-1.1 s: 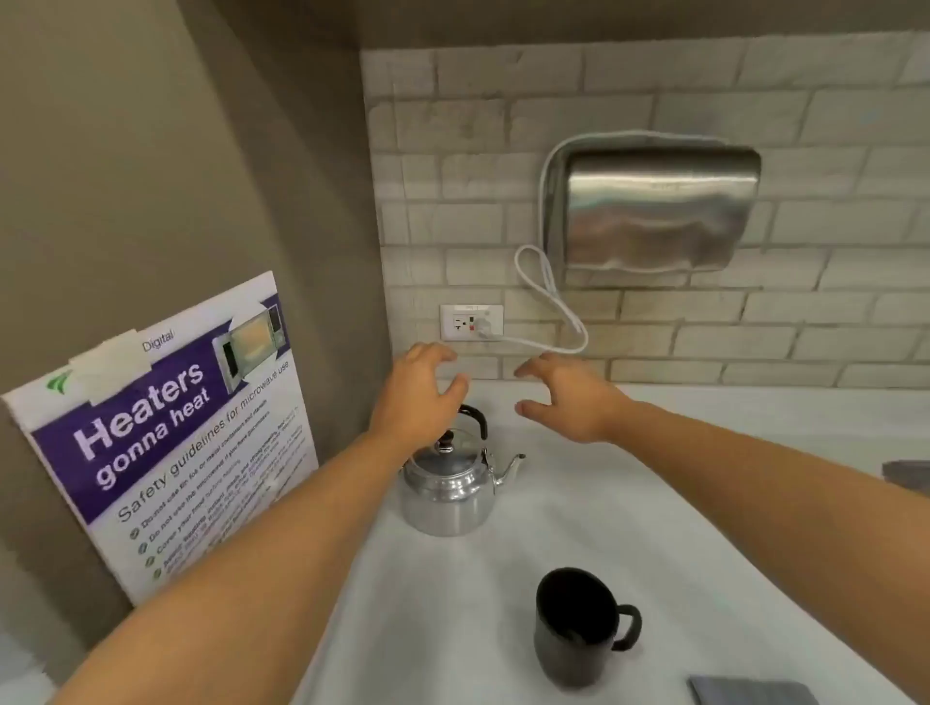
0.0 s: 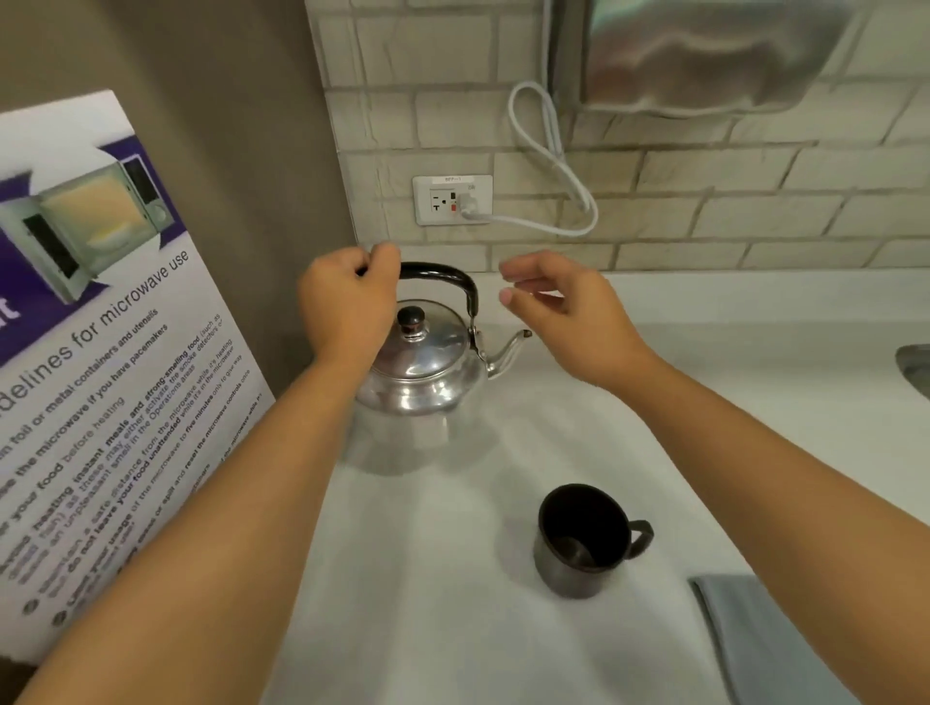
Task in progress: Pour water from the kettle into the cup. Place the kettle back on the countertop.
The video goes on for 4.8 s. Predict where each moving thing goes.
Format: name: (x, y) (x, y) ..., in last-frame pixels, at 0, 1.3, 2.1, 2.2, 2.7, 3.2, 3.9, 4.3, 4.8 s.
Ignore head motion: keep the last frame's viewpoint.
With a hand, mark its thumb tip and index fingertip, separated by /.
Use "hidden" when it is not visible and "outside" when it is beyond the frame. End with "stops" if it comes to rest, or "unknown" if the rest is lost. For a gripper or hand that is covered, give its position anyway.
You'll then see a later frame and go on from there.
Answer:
silver kettle with black handle: (416, 371) (447, 537) (426, 512) (422, 509) (410, 497) (424, 504) (425, 515) (430, 439) (435, 399)
left hand: (383, 254)/(372, 297) (478, 365)/(458, 404) (487, 341)/(460, 377) (487, 337)/(459, 374) (496, 329)/(461, 364) (486, 342)/(456, 376) (419, 339)/(404, 375) (403, 306)/(404, 340) (416, 301)/(410, 333)
right hand: (503, 292)/(497, 271) (634, 494)/(648, 550) (634, 495)/(644, 547) (634, 497)/(644, 549) (634, 497)/(645, 547) (633, 497)/(647, 549) (633, 490)/(637, 531) (495, 316)/(492, 307) (462, 321)/(454, 306)

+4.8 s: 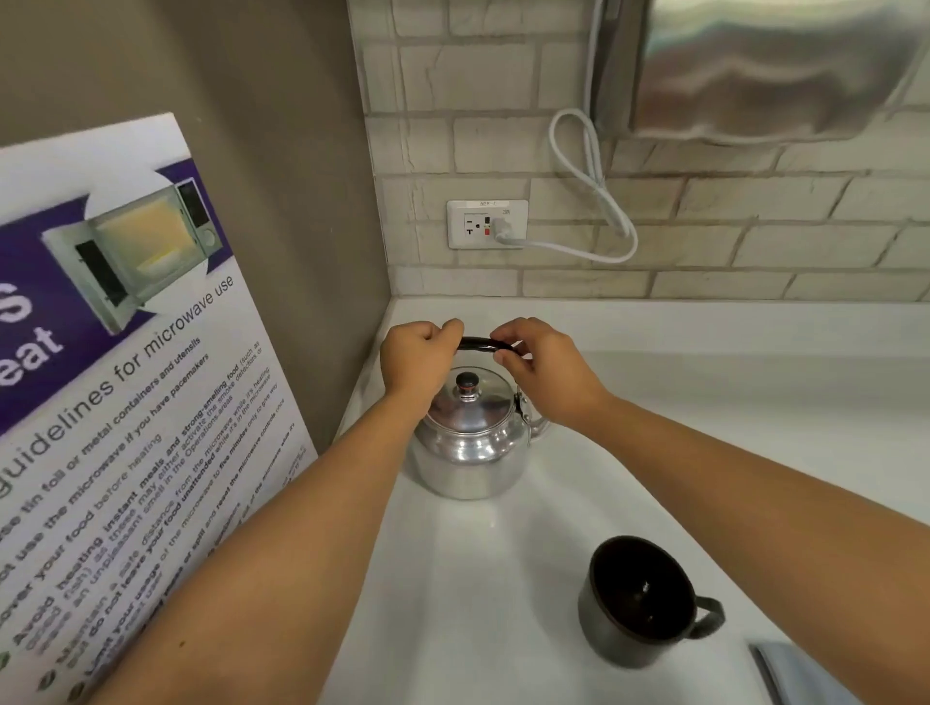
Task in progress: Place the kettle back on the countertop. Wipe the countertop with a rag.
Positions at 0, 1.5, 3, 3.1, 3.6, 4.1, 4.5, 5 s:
gray folded rag: (802, 679) (802, 679) (799, 604) (785, 689) (495, 563) outside outside outside
left hand: (452, 328)/(444, 361) (430, 342)/(430, 332) (533, 704)/(503, 623) (519, 696)/(502, 623) (436, 704)/(434, 630) (495, 667)/(486, 597) (533, 670)/(513, 598) (537, 676)/(515, 602)
right hand: (501, 350)/(492, 334) (510, 350)/(499, 337) (775, 637)/(768, 568) outside/(749, 646) (458, 590)/(476, 532) outside outside/(791, 694) outside/(796, 669)

